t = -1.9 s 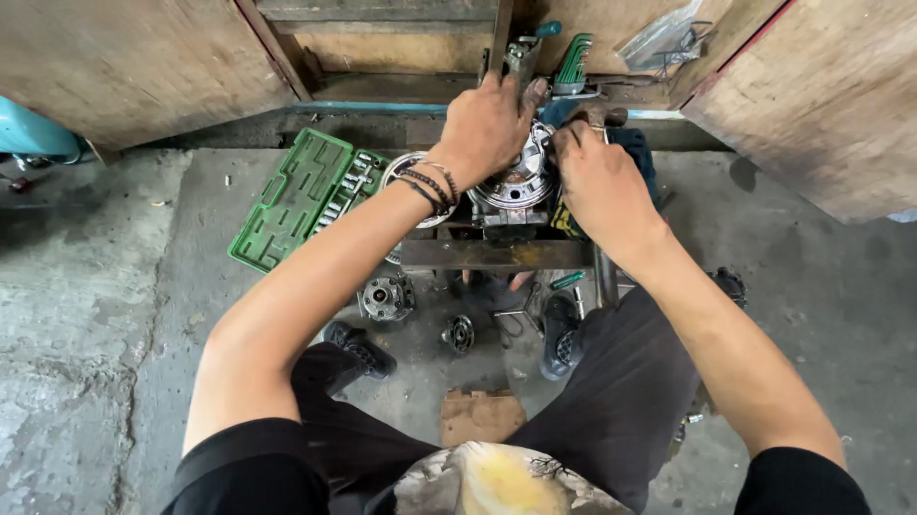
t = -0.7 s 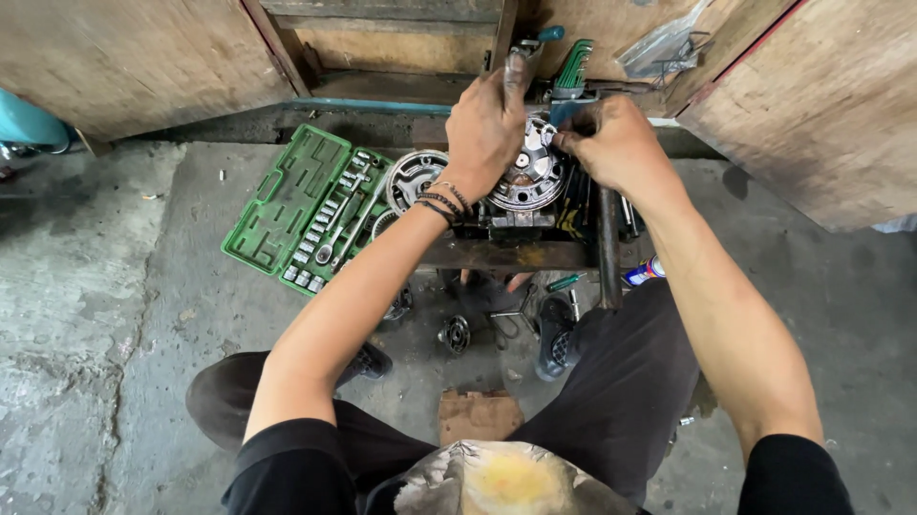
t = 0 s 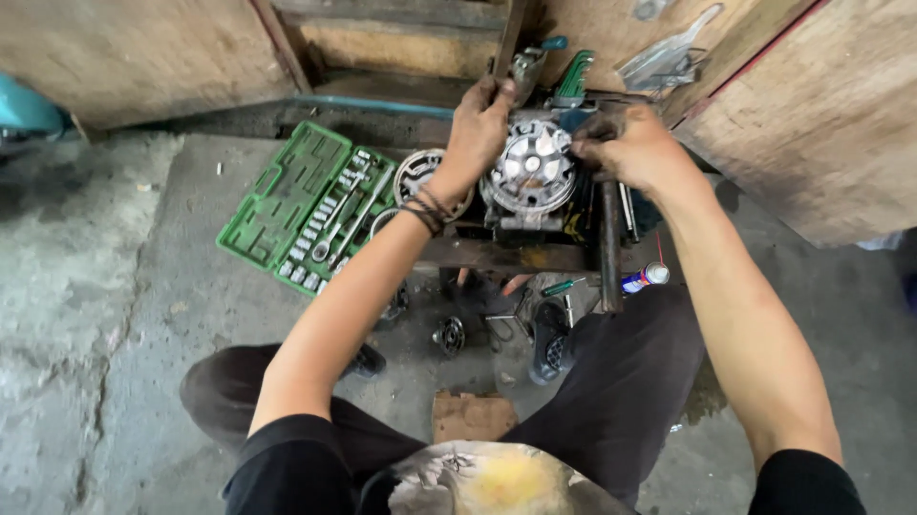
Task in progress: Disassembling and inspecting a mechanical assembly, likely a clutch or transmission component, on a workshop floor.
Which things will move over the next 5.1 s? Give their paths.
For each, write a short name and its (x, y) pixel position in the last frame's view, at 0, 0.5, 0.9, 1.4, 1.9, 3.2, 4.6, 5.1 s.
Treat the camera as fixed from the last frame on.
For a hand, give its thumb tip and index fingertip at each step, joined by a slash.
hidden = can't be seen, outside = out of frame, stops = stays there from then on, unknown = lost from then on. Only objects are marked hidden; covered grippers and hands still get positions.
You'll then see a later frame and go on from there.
left hand: (507, 87)/(514, 96) (473, 157)/(479, 145) (467, 191)/(476, 147) (473, 200)/(470, 157) (496, 198)/(480, 155) (483, 158)/(489, 153) (500, 163)/(481, 158) (526, 171)/(484, 156)
right hand: (577, 147)/(578, 144) (570, 129)/(573, 125) (497, 131)/(490, 118) (484, 145)/(488, 143) (455, 158)/(480, 144) (596, 121)/(595, 121) (460, 105)/(512, 119) (459, 112)/(518, 121)

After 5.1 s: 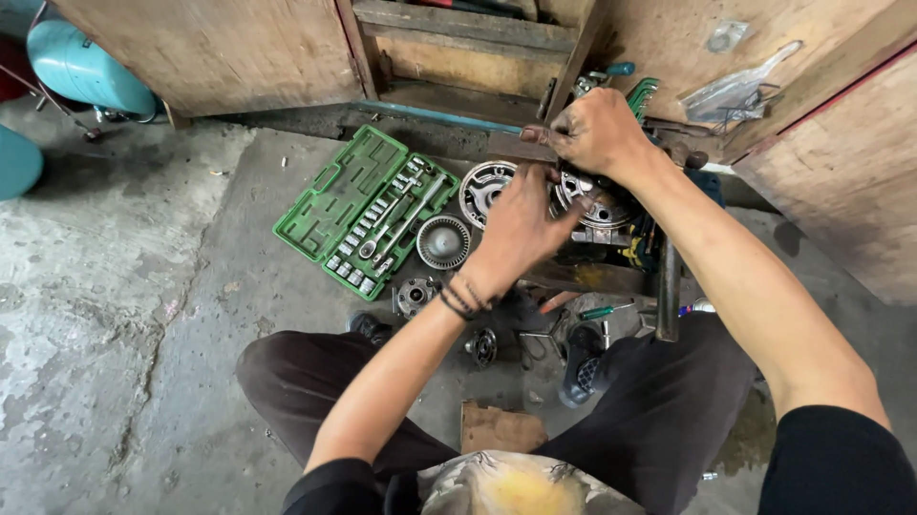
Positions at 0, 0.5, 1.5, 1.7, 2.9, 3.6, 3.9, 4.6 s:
dark round metal valve plate: (598, 193) (597, 190) (595, 176) (594, 175) (600, 181) (597, 184) (596, 184) (587, 184)
left hand: (589, 199)/(545, 180) (627, 248)/(551, 164) (641, 235)/(544, 162) (638, 215)/(542, 159) (618, 211)/(572, 161) (620, 214)/(571, 149) (622, 210)/(556, 146) (554, 147)/(559, 162)
right hand: (524, 135)/(580, 147) (521, 135)/(584, 150) (593, 129)/(637, 148) (580, 143)/(639, 143) (613, 145)/(628, 144) (613, 155)/(621, 146) (593, 161)/(633, 161) (566, 227)/(582, 131)

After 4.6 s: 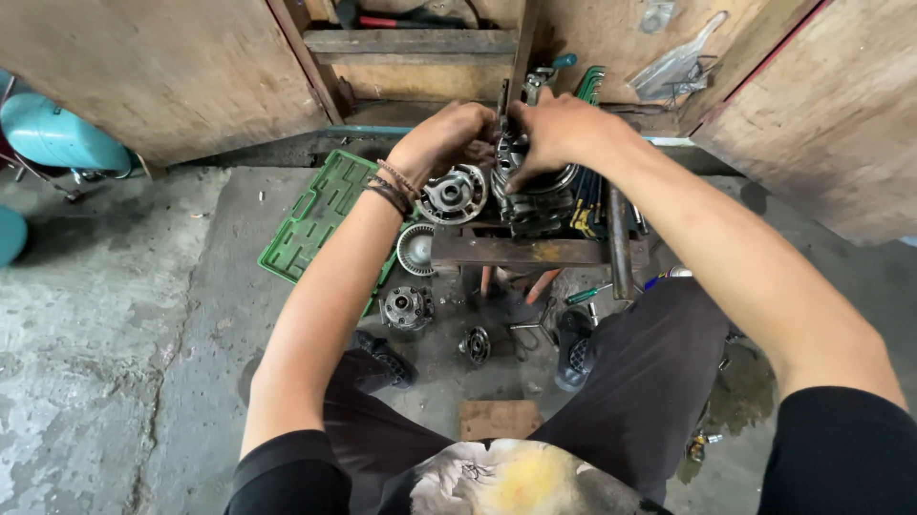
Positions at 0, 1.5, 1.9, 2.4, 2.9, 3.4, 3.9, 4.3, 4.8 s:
dark round metal valve plate: (524, 154) (526, 169) (546, 180) (559, 177) (566, 174) (628, 151) (557, 246) (548, 272) (548, 284)
left hand: (488, 124)/(493, 136) (503, 159)/(502, 134) (496, 166)/(499, 127) (495, 162)/(485, 120) (491, 166)/(481, 132) (486, 169)/(473, 136) (519, 263)/(524, 253) (497, 276)/(499, 262) (493, 280)/(497, 273)
right hand: (511, 197)/(516, 110) (540, 215)/(515, 143) (570, 229)/(516, 152) (578, 223)/(529, 166) (551, 229)/(567, 138) (619, 223)/(614, 100) (549, 308)/(556, 188) (557, 284)/(566, 245) (584, 297)/(592, 276)

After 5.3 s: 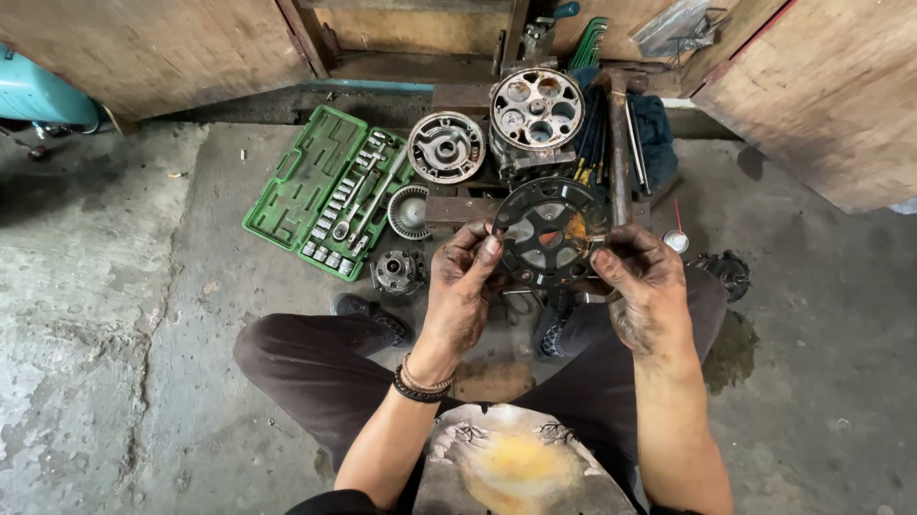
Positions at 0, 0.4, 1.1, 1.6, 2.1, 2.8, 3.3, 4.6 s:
dark round metal valve plate: (549, 235) (546, 235) (546, 258) (552, 251) (580, 263) (572, 236) (563, 240) (554, 244)
left hand: (495, 236)/(500, 238) (500, 242)/(500, 244) (504, 261)/(506, 251) (517, 275)/(514, 260) (508, 256)/(506, 234) (514, 243)/(525, 237) (506, 235)/(516, 229) (499, 238)/(509, 232)
right hand: (600, 254)/(610, 241) (579, 247)/(601, 216) (574, 277)/(583, 254) (570, 272)/(586, 253) (600, 275)/(607, 248) (580, 259)/(600, 229) (587, 265)/(599, 239) (602, 276)/(599, 249)

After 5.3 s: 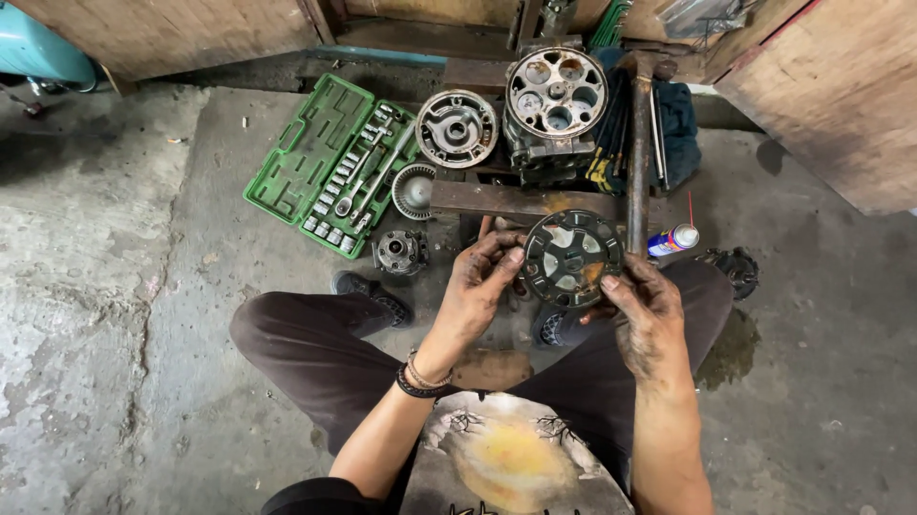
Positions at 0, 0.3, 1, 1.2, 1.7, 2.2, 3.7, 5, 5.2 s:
dark round metal valve plate: (573, 259) (571, 261) (568, 258) (567, 257) (600, 249) (637, 253) (654, 136) (615, 154) (618, 152)
left hand: (523, 251)/(532, 244) (517, 253)/(526, 245) (526, 254)/(529, 241) (525, 252)/(526, 239) (546, 244)/(541, 221) (576, 194)/(498, 105) (586, 159)/(510, 38) (540, 113)/(502, 62) (530, 120)/(504, 71)
right hand: (615, 281)/(616, 261) (613, 284)/(614, 262) (609, 282)/(612, 260) (606, 282)/(609, 258) (634, 262)/(641, 240) (669, 271)/(675, 249) (673, 151)/(677, 133) (653, 151)/(668, 134) (655, 148)/(669, 133)

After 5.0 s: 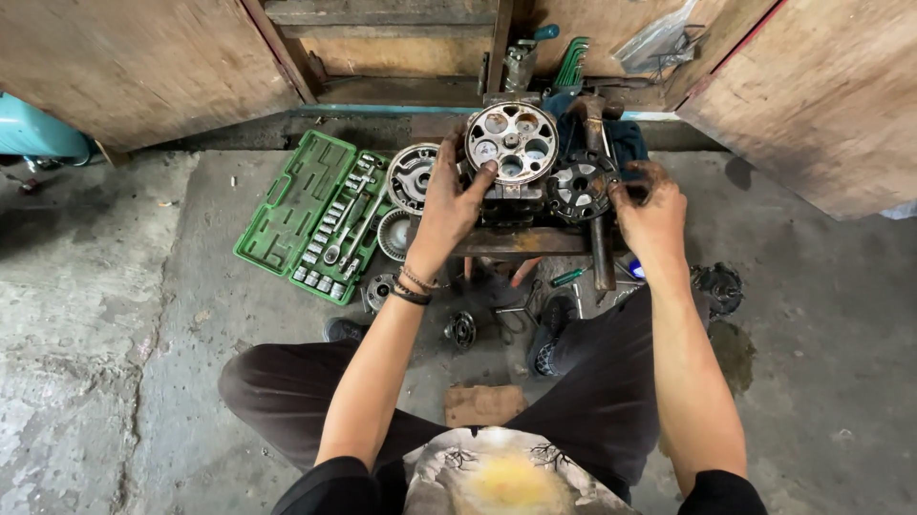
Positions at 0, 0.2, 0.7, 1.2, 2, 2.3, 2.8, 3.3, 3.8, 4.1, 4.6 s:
dark round metal valve plate: (580, 192) (583, 190) (587, 186) (611, 180) (616, 239) (614, 241) (609, 237) (585, 223) (572, 222) (573, 241) (561, 243)
left hand: (501, 163)/(465, 121) (494, 169)/(468, 127) (481, 187)/(464, 136) (462, 202)/(449, 162) (483, 225)/(500, 176) (478, 224)/(486, 167) (474, 223)/(490, 166) (514, 245)/(525, 221) (553, 269)/(550, 281) (549, 283)/(555, 288) (518, 261)/(533, 270)
right hand: (614, 187)/(627, 171) (615, 185)/(627, 170) (614, 187)/(625, 180) (640, 184)/(647, 183) (646, 252)/(651, 253) (649, 255)/(651, 255) (641, 253)/(643, 256) (618, 241)/(625, 237) (604, 249)/(611, 239) (603, 271)/(609, 259) (572, 285)/(579, 273)

